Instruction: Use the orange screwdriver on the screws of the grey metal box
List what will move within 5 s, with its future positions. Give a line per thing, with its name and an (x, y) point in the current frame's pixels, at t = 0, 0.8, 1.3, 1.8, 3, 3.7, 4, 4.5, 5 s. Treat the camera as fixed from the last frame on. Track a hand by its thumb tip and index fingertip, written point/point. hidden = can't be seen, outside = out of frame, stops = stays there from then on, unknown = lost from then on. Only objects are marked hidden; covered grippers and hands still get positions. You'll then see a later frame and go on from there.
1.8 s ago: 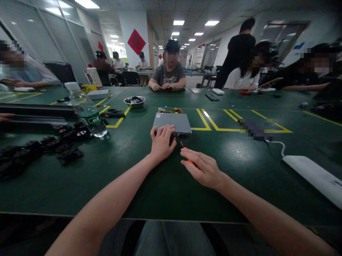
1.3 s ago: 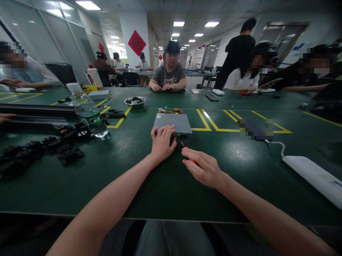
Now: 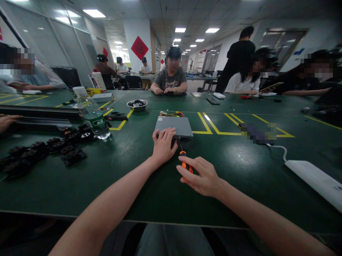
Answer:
orange and black screwdriver: (184, 158) (182, 159) (183, 159) (183, 160) (186, 159) (188, 159) stops
right hand: (254, 178)/(249, 170) (254, 179)/(245, 169) (254, 181)/(247, 171) (252, 180)/(248, 172) (255, 173)/(252, 166) (256, 169)/(255, 167) (255, 173)/(255, 167) (255, 169)/(255, 165) (259, 166)/(257, 162)

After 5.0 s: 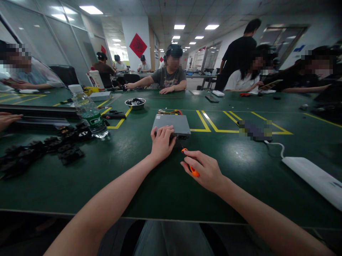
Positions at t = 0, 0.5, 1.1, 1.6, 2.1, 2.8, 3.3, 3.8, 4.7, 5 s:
orange and black screwdriver: (188, 156) (190, 156) (203, 155) (199, 156) (201, 154) (202, 154) (206, 149) (203, 151) stops
left hand: (243, 135)/(245, 130) (244, 135)/(245, 130) (244, 135)/(245, 130) (244, 135)/(244, 130) (243, 135)/(245, 129) (243, 135)/(245, 129) (243, 135)/(245, 129) (237, 131)/(240, 135) (237, 132)/(241, 127) (241, 134)/(245, 125)
right hand: (256, 163)/(254, 159) (257, 160)/(256, 158) (271, 160)/(270, 158) (261, 168)/(265, 158) (265, 170)/(263, 159) (266, 163)/(261, 162) (272, 157)/(266, 154) (271, 159)/(265, 155) (271, 159)/(265, 155) (270, 158)/(269, 154)

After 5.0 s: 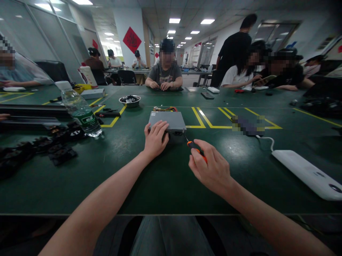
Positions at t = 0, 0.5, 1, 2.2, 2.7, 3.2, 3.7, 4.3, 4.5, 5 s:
orange and black screwdriver: (194, 148) (190, 150) (189, 151) (189, 153) (186, 152) (189, 147) (190, 148) (189, 147) (190, 147) (190, 150)
right hand: (264, 154)/(262, 149) (266, 157)/(262, 150) (266, 158)/(260, 150) (264, 160)/(263, 152) (264, 158)/(253, 153) (265, 149)/(257, 146) (264, 150)/(259, 148) (263, 150)/(259, 148) (266, 151)/(259, 148) (264, 153)/(260, 151)

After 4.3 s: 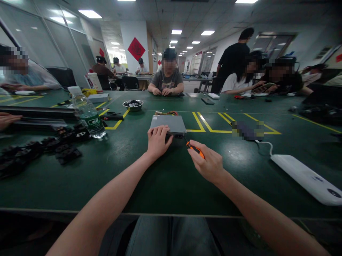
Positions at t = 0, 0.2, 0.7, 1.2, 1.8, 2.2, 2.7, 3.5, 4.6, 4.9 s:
orange and black screwdriver: (193, 147) (194, 147) (193, 150) (184, 152) (183, 152) (180, 154) (182, 153) (181, 154) (184, 151) (187, 150)
right hand: (263, 152)/(258, 150) (265, 153)/(259, 150) (263, 154)/(259, 153) (252, 156)/(247, 155) (251, 156)/(247, 156) (250, 158)/(243, 156) (253, 157)/(247, 154) (252, 159)/(245, 156) (254, 158)/(248, 153) (257, 157)/(251, 154)

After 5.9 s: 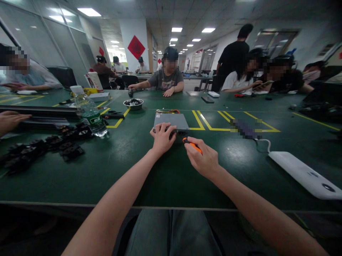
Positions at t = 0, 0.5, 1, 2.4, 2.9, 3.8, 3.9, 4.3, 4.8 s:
orange and black screwdriver: (190, 144) (188, 145) (188, 145) (191, 143) (193, 142) (204, 141) (204, 141) (198, 144) (199, 144)
right hand: (260, 147)/(254, 143) (260, 149)/(252, 142) (259, 151)/(252, 143) (261, 148)/(255, 141) (261, 146)/(258, 138) (273, 145)/(269, 141) (272, 145)/(269, 142) (263, 151)/(259, 147) (267, 149)/(263, 143)

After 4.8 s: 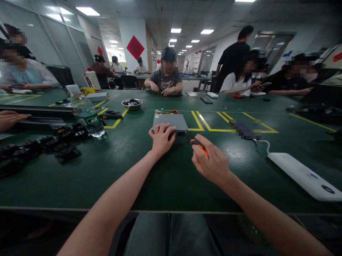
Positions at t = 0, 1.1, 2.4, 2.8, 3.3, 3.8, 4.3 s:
right hand: (266, 150)/(263, 144) (267, 149)/(266, 145) (268, 150)/(265, 146) (269, 148)/(267, 143) (268, 150)/(264, 148) (264, 154)/(261, 152) (261, 154)/(257, 152)

